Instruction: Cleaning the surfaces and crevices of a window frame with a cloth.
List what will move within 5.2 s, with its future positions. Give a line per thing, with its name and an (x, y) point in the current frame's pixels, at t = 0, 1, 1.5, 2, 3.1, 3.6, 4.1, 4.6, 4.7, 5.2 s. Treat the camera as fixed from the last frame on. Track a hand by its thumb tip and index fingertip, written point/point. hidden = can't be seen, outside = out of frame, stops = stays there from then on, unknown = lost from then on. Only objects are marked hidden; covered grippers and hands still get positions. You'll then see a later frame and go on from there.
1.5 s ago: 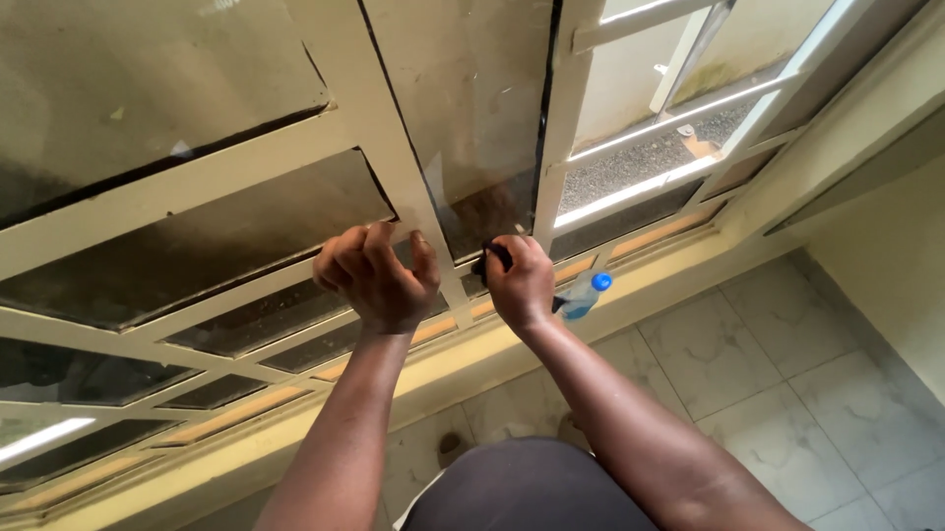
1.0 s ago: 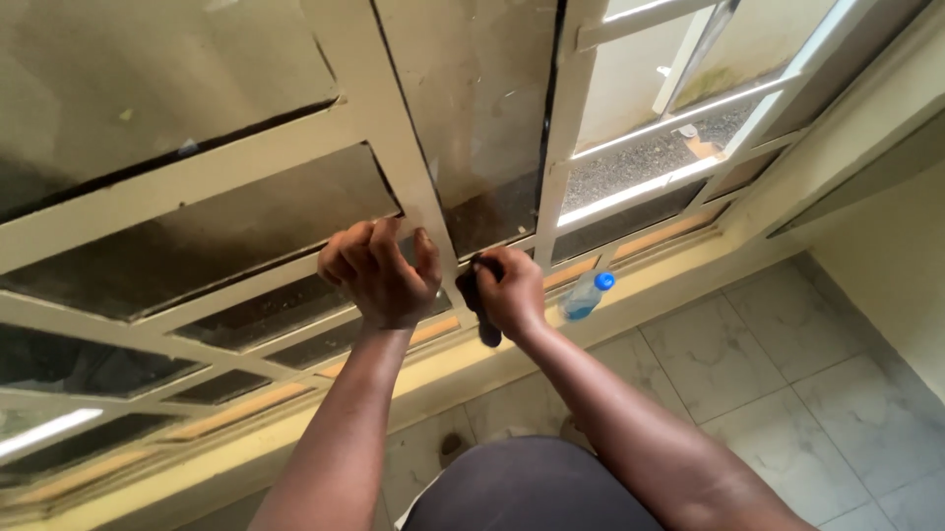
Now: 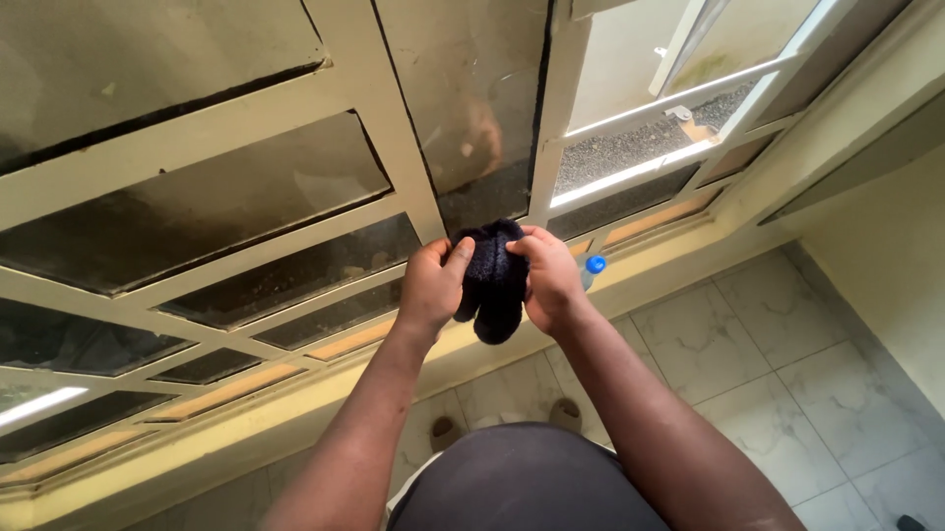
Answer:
dark navy cloth: (492, 276) (506, 285) (503, 232) (453, 236) (461, 247) (466, 231) (454, 216) (445, 250) (446, 256) (483, 244)
left hand: (469, 241)/(474, 256) (425, 224)/(419, 228) (367, 209)/(357, 208) stops
right hand: (514, 244)/(506, 233) (533, 225)/(511, 239) (511, 215)/(530, 210) (450, 240)/(467, 233) (466, 255)/(469, 227) (470, 235)/(482, 208) (443, 205)/(466, 194) (445, 247)/(448, 226) (444, 263)/(447, 242) (480, 239)/(484, 230)

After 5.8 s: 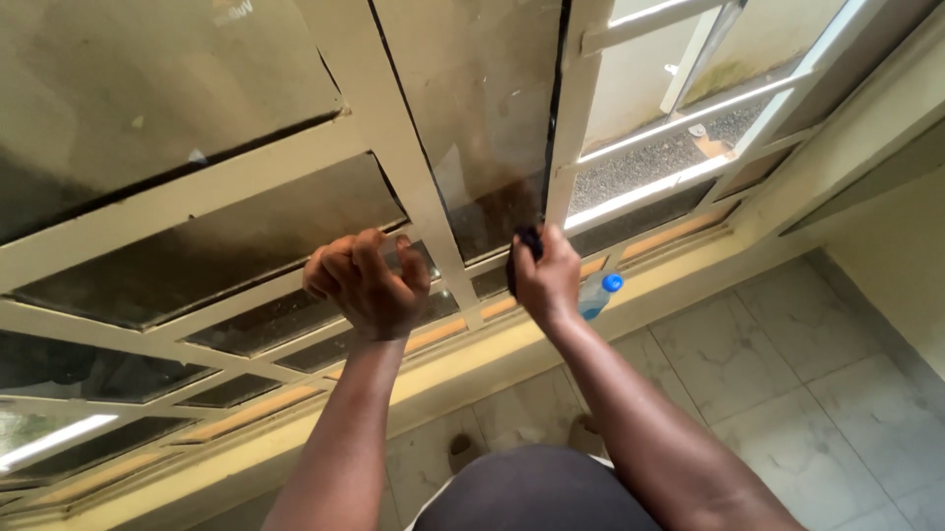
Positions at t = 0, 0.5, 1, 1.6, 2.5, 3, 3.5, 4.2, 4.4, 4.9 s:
dark navy cloth: (524, 248) (525, 291) (551, 272) (563, 262) (556, 280) (552, 353) (641, 354) (721, 364) (699, 349) (656, 325)
clear plastic bottle with blue cap: (596, 298) (596, 298) (596, 298) (596, 298) (596, 298) (596, 298) (596, 298) (603, 292) (615, 296) (580, 309)
left hand: (400, 241)/(380, 238) (399, 242)/(381, 238) (448, 216)/(421, 199) (450, 225)/(438, 227) (450, 222)/(434, 227) (467, 240)/(450, 239) (586, 326)/(560, 288) (614, 297)/(603, 288) (626, 304)/(623, 271) (575, 321)/(580, 306)
right hand: (520, 237)/(529, 237) (525, 231)/(535, 225) (572, 216)/(558, 226) (559, 210)/(576, 205) (591, 216)/(595, 225) (555, 286)/(548, 301) (658, 312)/(642, 321) (732, 339)/(722, 336) (713, 324)/(698, 313) (664, 302)/(653, 283)

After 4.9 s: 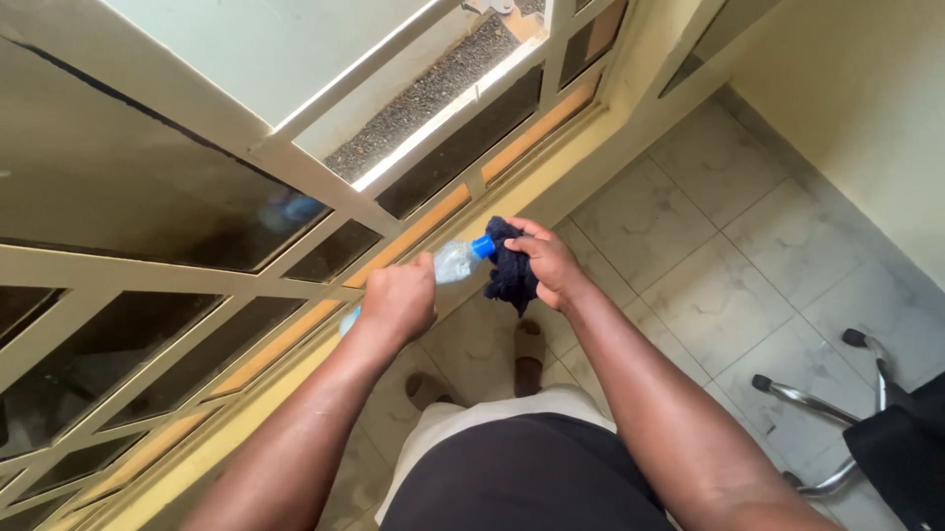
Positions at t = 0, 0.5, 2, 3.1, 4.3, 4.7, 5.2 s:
dark navy cloth: (511, 267) (484, 280) (580, 262) (606, 269) (445, 270) (393, 268) (401, 286)
clear plastic bottle with blue cap: (430, 274) (418, 273) (471, 214) (521, 197) (508, 202) stops
left hand: (415, 294)/(417, 276) (398, 300)/(395, 297) (467, 225)/(459, 215) (513, 203)/(518, 180) (338, 258)/(321, 244) (313, 267)/(309, 255) (302, 257)/(298, 264)
right hand: (510, 242)/(500, 221) (476, 259)/(462, 239) (586, 237)/(577, 219) (611, 245)/(604, 227) (441, 235)/(444, 235) (389, 240)/(393, 236) (392, 258)/(395, 247)

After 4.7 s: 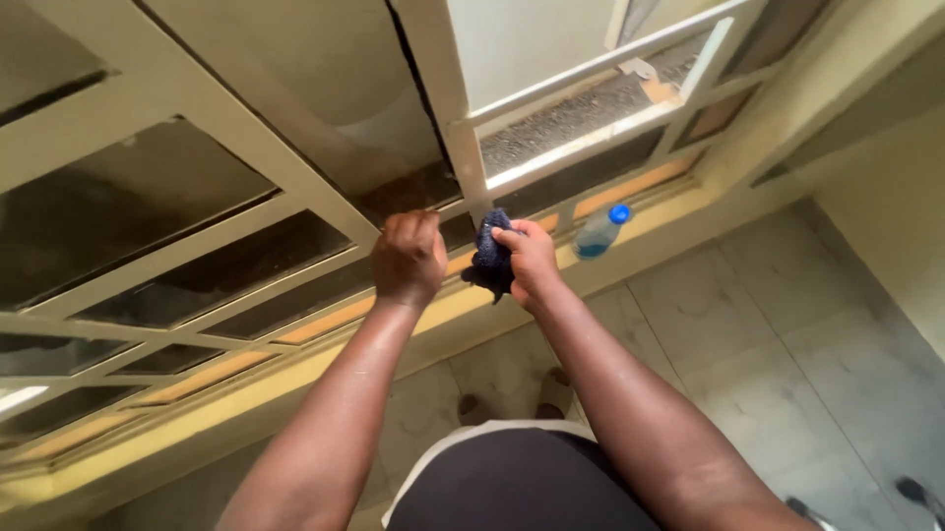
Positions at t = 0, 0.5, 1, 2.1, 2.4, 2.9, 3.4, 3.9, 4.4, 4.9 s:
dark navy cloth: (492, 255) (494, 274) (490, 233) (472, 240) (471, 249) (464, 247) (464, 218) (465, 215) (466, 204) (475, 206)
right hand: (497, 229)/(500, 227) (496, 245)/(500, 237) (497, 206)/(506, 205) (481, 212)/(494, 211) (479, 219)/(490, 217) (474, 210)/(486, 206) (466, 209)/(473, 198) (464, 217)/(470, 202) (467, 208)/(470, 192) (476, 208)/(481, 196)

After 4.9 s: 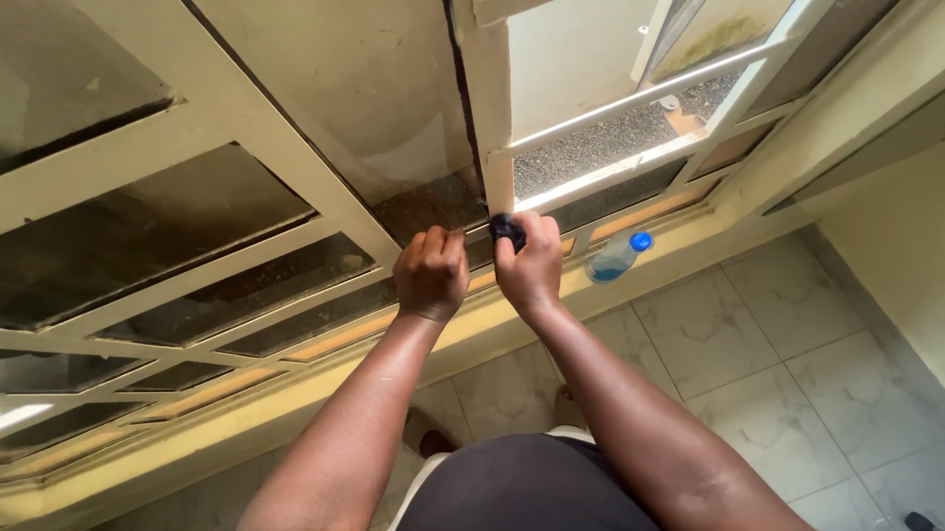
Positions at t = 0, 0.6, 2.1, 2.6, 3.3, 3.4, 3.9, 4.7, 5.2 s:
dark navy cloth: (506, 232) (519, 229) (529, 225) (535, 237) (514, 246) (503, 249) (495, 271) stops
right hand: (507, 234)/(513, 222) (520, 228)/(526, 211) (531, 227)/(537, 212) (536, 226)/(548, 214) (523, 232)/(529, 226) (512, 236)/(518, 231) (515, 235)/(520, 235) (502, 246)/(510, 242) (497, 254)/(507, 249)

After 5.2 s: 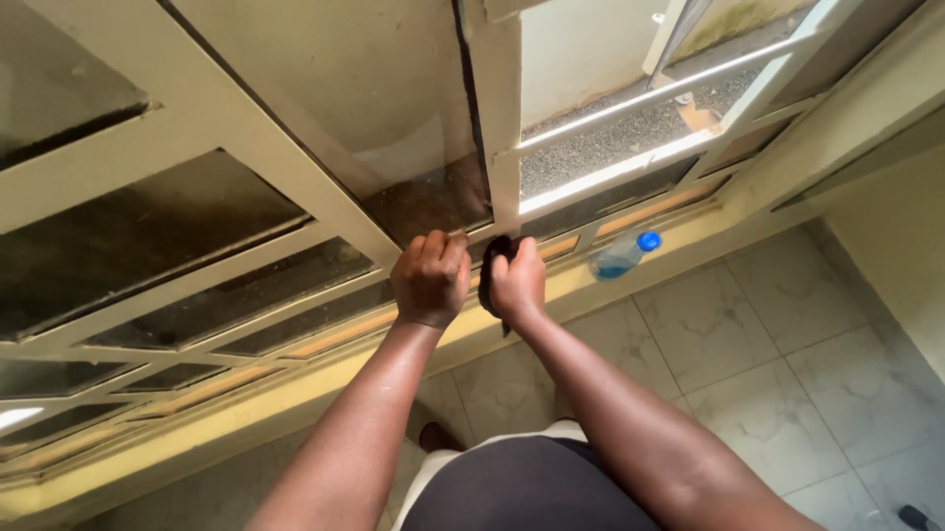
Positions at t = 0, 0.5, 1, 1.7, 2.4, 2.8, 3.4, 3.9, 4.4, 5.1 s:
dark navy cloth: (493, 268) (497, 255) (502, 264) (500, 282) (490, 270) (487, 276) (502, 277) stops
right hand: (501, 252)/(512, 248) (497, 258)/(512, 248) (505, 253)/(517, 248) (515, 239)/(523, 234) (507, 241)/(497, 239) (500, 246)/(491, 245) (514, 258)/(510, 256) (513, 263)/(516, 254) (506, 267)/(516, 257) (524, 259)/(526, 253)

